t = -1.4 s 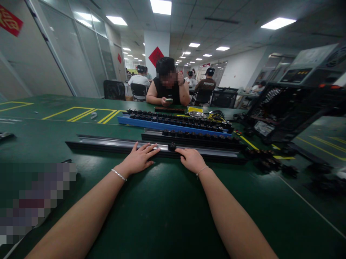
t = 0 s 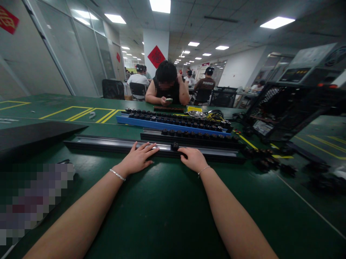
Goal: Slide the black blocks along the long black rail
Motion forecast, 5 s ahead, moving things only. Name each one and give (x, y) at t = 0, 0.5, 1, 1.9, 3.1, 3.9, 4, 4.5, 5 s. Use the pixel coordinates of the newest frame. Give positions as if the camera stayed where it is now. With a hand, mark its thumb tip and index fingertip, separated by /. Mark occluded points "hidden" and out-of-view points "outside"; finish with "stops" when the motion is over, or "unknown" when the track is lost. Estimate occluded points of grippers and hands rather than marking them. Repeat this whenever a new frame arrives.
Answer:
small black block: (175, 147) (178, 147) (182, 147) (183, 147) (197, 148) (199, 149) (199, 149) (203, 148) (208, 149)
right hand: (182, 155)/(177, 151) (184, 154)/(181, 152) (177, 146)/(179, 144) (179, 147)/(181, 145) (194, 149)/(194, 146) (196, 149)/(196, 146) (196, 149)/(196, 146) (200, 149)/(202, 143) (205, 150)/(207, 145)

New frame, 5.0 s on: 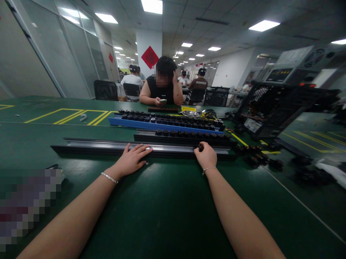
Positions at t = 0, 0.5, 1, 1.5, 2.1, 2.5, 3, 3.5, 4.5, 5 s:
small black block: (201, 147) (201, 147) (202, 147) (203, 147) (206, 148) (209, 147) (210, 148) (214, 148) (218, 149) (222, 150)
right hand: (198, 149)/(199, 144) (197, 148)/(202, 145) (199, 148)/(203, 147) (199, 148)/(203, 147) (202, 148)/(207, 148) (204, 149)/(209, 148) (206, 149)/(210, 148) (209, 149)/(214, 149) (214, 149)/(219, 149) (218, 150)/(222, 149)

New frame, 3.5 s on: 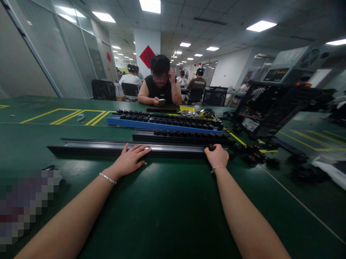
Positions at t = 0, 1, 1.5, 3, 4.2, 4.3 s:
small black block: (212, 147) (217, 148) (220, 149) (228, 149) (250, 153) (253, 154)
right hand: (208, 148)/(212, 148) (212, 148)/(217, 148) (216, 149)/(221, 148) (223, 149)/(229, 147) (243, 153)/(249, 152) (244, 153)/(250, 153)

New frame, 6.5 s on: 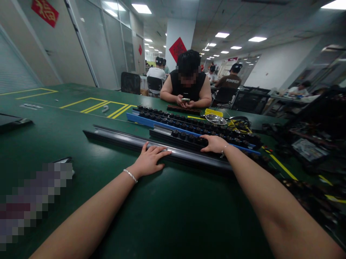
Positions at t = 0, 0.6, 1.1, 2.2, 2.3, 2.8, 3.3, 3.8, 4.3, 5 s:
long black rail: (164, 151) (162, 143) (168, 152) stops
black rail with row of blocks: (197, 143) (173, 149) (158, 173) (151, 182) stops
small black block: hidden hidden hidden (216, 178) (209, 175) (200, 171) (191, 169) (193, 171) (198, 173) (201, 173)
small black block: hidden hidden hidden (203, 174) (197, 171) (189, 169) (179, 167) stops
left hand: (163, 164)/(171, 152) (163, 177)/(171, 165) (156, 174)/(160, 158) (157, 169)/(166, 158) (157, 169)/(165, 158) (155, 168)/(166, 158) (155, 167)/(166, 156) (170, 187)/(181, 175) (169, 192)/(181, 181) (168, 190)/(181, 182)
right hand: (201, 150)/(201, 137) (182, 158)/(180, 139) (160, 180)/(162, 161) (217, 176)/(217, 181) (209, 176)/(210, 179) (201, 177)/(202, 171) (190, 177)/(194, 167) (188, 172)/(192, 164) (194, 172)/(197, 166) (196, 173)/(199, 167)

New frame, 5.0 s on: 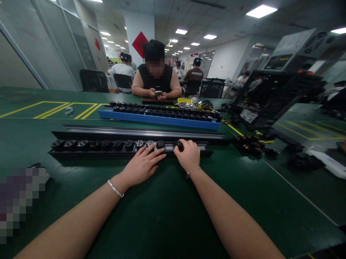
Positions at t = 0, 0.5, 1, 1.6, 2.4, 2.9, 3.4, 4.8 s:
small black block: (181, 145) (188, 145) (194, 145) (196, 145) (199, 145) (201, 145) hidden (209, 144)
right hand: (177, 146)/(179, 142) (185, 146)/(186, 143) (190, 146)/(191, 142) (192, 147)/(193, 141) (195, 146)/(196, 142) (197, 146)/(197, 142) unknown

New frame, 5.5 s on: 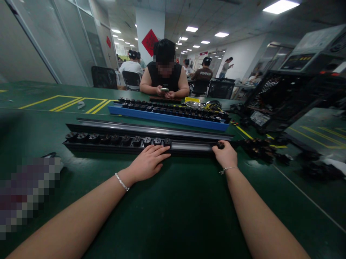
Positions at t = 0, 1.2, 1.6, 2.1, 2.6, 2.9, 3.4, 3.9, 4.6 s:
small black block: (168, 142) (168, 142) (168, 142) (169, 143) (171, 143) (174, 143) (179, 143) (180, 144) (182, 143)
left hand: (161, 164)/(171, 156) (159, 157)/(165, 151) (159, 157)/(164, 155) stops
right hand: (215, 147)/(218, 143) (234, 147)/(234, 140) (170, 145)/(171, 138) (165, 144)/(168, 139) (168, 144)/(169, 140) (171, 144)/(172, 140) (176, 144)/(176, 140) (177, 145)/(177, 142) (181, 145)/(181, 142)

